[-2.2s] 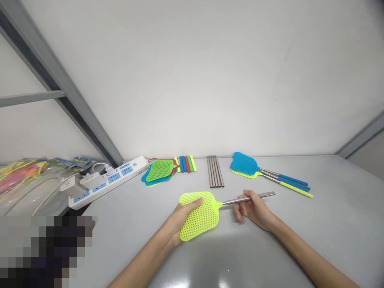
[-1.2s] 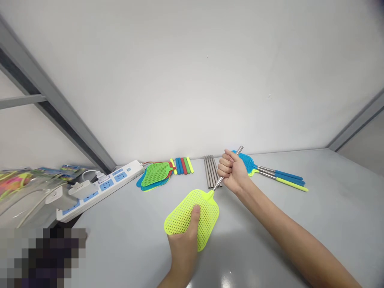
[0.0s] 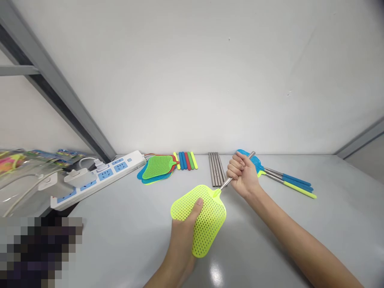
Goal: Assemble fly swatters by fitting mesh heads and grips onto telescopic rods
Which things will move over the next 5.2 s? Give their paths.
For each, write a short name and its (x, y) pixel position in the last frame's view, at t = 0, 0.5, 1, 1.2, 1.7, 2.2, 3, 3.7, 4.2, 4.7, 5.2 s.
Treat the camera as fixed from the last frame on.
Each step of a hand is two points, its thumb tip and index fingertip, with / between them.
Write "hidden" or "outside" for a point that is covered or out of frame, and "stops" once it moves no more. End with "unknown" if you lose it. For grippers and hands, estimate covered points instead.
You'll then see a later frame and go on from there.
neon yellow mesh fly swatter with metal rod: (208, 210) (213, 207) (214, 210) (213, 209) (209, 206) (210, 207) (208, 202) (204, 185) (215, 228) (208, 225) (198, 227)
left hand: (202, 201)/(202, 197) (205, 203)/(214, 204) (209, 202)/(209, 194) (209, 202)/(203, 191) (208, 206)/(200, 199) (207, 206)/(200, 200) (196, 196)/(200, 190) (188, 192)/(169, 178) (211, 213)/(214, 206) (202, 207)/(206, 211) (196, 206)/(204, 207)
right hand: (238, 155)/(245, 166) (256, 148)/(255, 156) (258, 148)/(271, 173) (257, 148)/(270, 173) (252, 151)/(264, 172) (252, 150)/(262, 171) (247, 149)/(242, 165) (248, 149)/(240, 156) (228, 165)/(220, 174) (207, 174)/(203, 167) (210, 164)/(207, 166)

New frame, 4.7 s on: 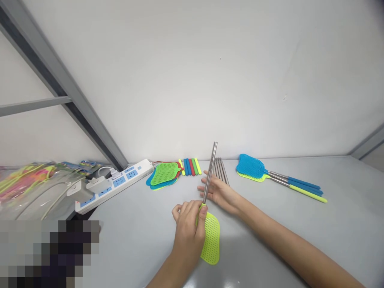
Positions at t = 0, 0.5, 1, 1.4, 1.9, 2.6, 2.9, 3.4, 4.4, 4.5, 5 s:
neon yellow mesh fly swatter with metal rod: (209, 226) (200, 228) (187, 225) (184, 221) (166, 208) (166, 206) (163, 209) stops
neon yellow handle grip: (199, 166) (199, 166) (198, 165) (202, 164) (202, 164) (206, 159) (227, 165) (242, 185) (240, 188) (240, 189) (237, 188)
left hand: (204, 209)/(208, 213) (198, 208)/(206, 210) (196, 207)/(201, 207) (201, 208)/(205, 201) (190, 209)/(206, 194) (189, 212)/(210, 194) (194, 207)/(207, 194) (199, 202)/(204, 196) (199, 202)/(205, 194) (199, 202)/(205, 195) (198, 202)/(204, 192)
right hand: (208, 178)/(205, 172) (211, 169)/(209, 171) (218, 165)/(208, 166) (227, 161)/(217, 158) (216, 160)/(211, 158) (210, 156)/(209, 154) (237, 169)/(234, 165) (256, 181)/(252, 176) (256, 184)/(249, 180) (256, 184)/(249, 181) (255, 184)/(247, 183)

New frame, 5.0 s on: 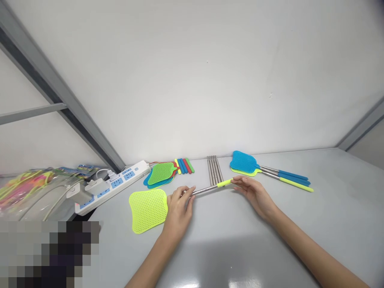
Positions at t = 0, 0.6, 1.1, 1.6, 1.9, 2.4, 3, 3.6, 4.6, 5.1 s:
neon yellow mesh fly swatter with metal rod: (158, 206) (157, 207) (162, 204) (169, 204) (166, 204) (171, 208) (173, 213) (172, 234) (171, 243) (171, 242)
neon yellow handle grip: (227, 182) (229, 178) (238, 189) (232, 204) (228, 197) (236, 207) (234, 212) (237, 219) (236, 225) (236, 228)
left hand: (192, 197)/(197, 188) (192, 197)/(196, 190) (196, 200)/(202, 193) (204, 208)/(212, 201) (199, 204)/(207, 197) (207, 209)/(215, 207) (210, 212)/(216, 211) (211, 228)/(217, 232) (222, 231)/(221, 233) (222, 230)/(222, 231)
right hand: (245, 178)/(237, 178) (239, 183)/(230, 188) (265, 168)/(256, 166) (248, 175)/(234, 172) (267, 166)/(252, 163) (245, 178)/(232, 176) (240, 183)/(229, 186) (236, 188)/(226, 189) (233, 195)/(225, 196) (231, 198)/(223, 200)

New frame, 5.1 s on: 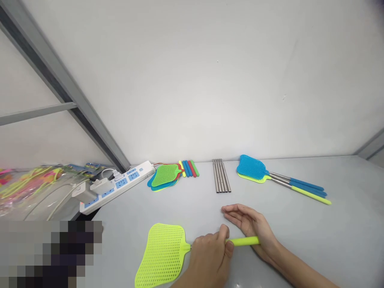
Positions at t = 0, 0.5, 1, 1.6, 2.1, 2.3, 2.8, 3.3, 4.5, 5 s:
neon yellow mesh fly swatter with metal rod: (173, 250) (172, 235) (174, 220) (176, 236) (177, 247) (178, 246) (176, 224) (177, 222) (196, 196) (196, 196)
neon yellow handle grip: (244, 241) (241, 232) (231, 223) (241, 224) (242, 228) (243, 227) (236, 223) (237, 221) (249, 205) (249, 204)
left hand: (228, 242)/(228, 242) (225, 232)/(226, 236) (219, 223)/(219, 224) (219, 232)/(214, 242) (216, 242)/(218, 247) (216, 243)/(217, 247) (212, 226)/(212, 233) (214, 223)/(215, 227) (182, 192)/(184, 187) (184, 193)/(185, 190)
right hand: (239, 207)/(231, 209) (234, 208)/(224, 215) (232, 218)/(239, 232) (242, 222)/(241, 234) (242, 226)/(242, 238) (241, 227)/(241, 239) (236, 217)/(236, 231) (237, 216)/(249, 225) (249, 197)/(245, 209) (247, 200)/(247, 211)

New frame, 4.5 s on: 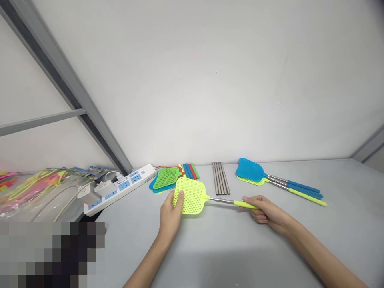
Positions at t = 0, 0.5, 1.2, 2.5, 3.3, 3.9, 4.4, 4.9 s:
neon yellow mesh fly swatter with metal rod: (197, 197) (196, 197) (196, 198) (197, 199) (192, 191) (211, 198) (215, 209) (198, 240)
neon yellow handle grip: (247, 206) (247, 205) (246, 205) (246, 206) (244, 192) (265, 190) (274, 204) (255, 205)
left hand: (183, 193)/(185, 189) (185, 194)/(186, 191) (186, 192)/(187, 192) (188, 195)/(188, 195) (180, 188)/(182, 187) (198, 198)/(203, 193) (209, 212)/(204, 189) (215, 226)/(219, 230)
right hand: (247, 198)/(243, 209) (245, 200)/(246, 211) (243, 204)/(242, 212) (244, 205)/(241, 213) (258, 187)/(248, 187) (256, 188)/(247, 187) (232, 203)/(236, 208) (218, 217)/(227, 224)

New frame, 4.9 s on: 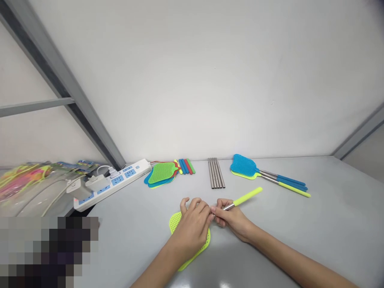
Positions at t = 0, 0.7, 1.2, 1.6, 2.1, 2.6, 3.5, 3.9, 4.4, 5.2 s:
neon yellow mesh fly swatter with metal rod: (195, 230) (195, 221) (192, 218) (190, 217) (188, 213) (192, 201) (184, 220) (186, 220) (186, 218) (184, 210)
neon yellow handle grip: (248, 196) (253, 205) (254, 200) (256, 198) (255, 199) (257, 205) (251, 206) (254, 206) (258, 203) (260, 201)
left hand: (211, 217)/(214, 221) (213, 214)/(214, 224) (210, 212)/(207, 221) (208, 211)/(206, 220) (210, 210)/(210, 212) (227, 226)/(232, 229) (214, 203)/(216, 223) (214, 203)/(214, 225) (214, 202)/(209, 222) (211, 198)/(204, 216)
right hand: (214, 208)/(222, 214) (216, 208)/(224, 217) (219, 204)/(229, 212) (222, 202)/(231, 210) (222, 201)/(226, 209) (224, 198)/(225, 205) (220, 204)/(224, 217) (220, 206)/(218, 207) (223, 205)/(220, 199) (226, 200)/(225, 197)

